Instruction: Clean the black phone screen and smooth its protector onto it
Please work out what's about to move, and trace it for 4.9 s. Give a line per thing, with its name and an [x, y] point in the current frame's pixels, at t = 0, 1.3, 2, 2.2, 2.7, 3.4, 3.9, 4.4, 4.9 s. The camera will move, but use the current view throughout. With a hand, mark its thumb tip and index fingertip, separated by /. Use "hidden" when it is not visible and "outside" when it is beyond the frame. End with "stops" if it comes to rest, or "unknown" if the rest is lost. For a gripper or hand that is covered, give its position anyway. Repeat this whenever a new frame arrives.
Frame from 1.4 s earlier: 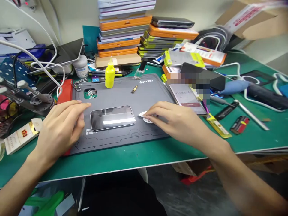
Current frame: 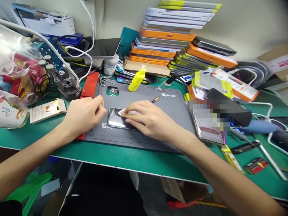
white cleaning wipe: [126, 112] [116, 121] [112, 112] [114, 118] [133, 113] [118, 115] [119, 116] [142, 120] [147, 121]
right hand: [126, 118]/[121, 115] [113, 138]/[111, 122] [109, 130]/[109, 117] [109, 135]/[108, 120] [138, 121]/[126, 117] [119, 128]/[113, 121] [122, 131]/[116, 122] [146, 129]/[135, 122] [149, 129]/[139, 121]

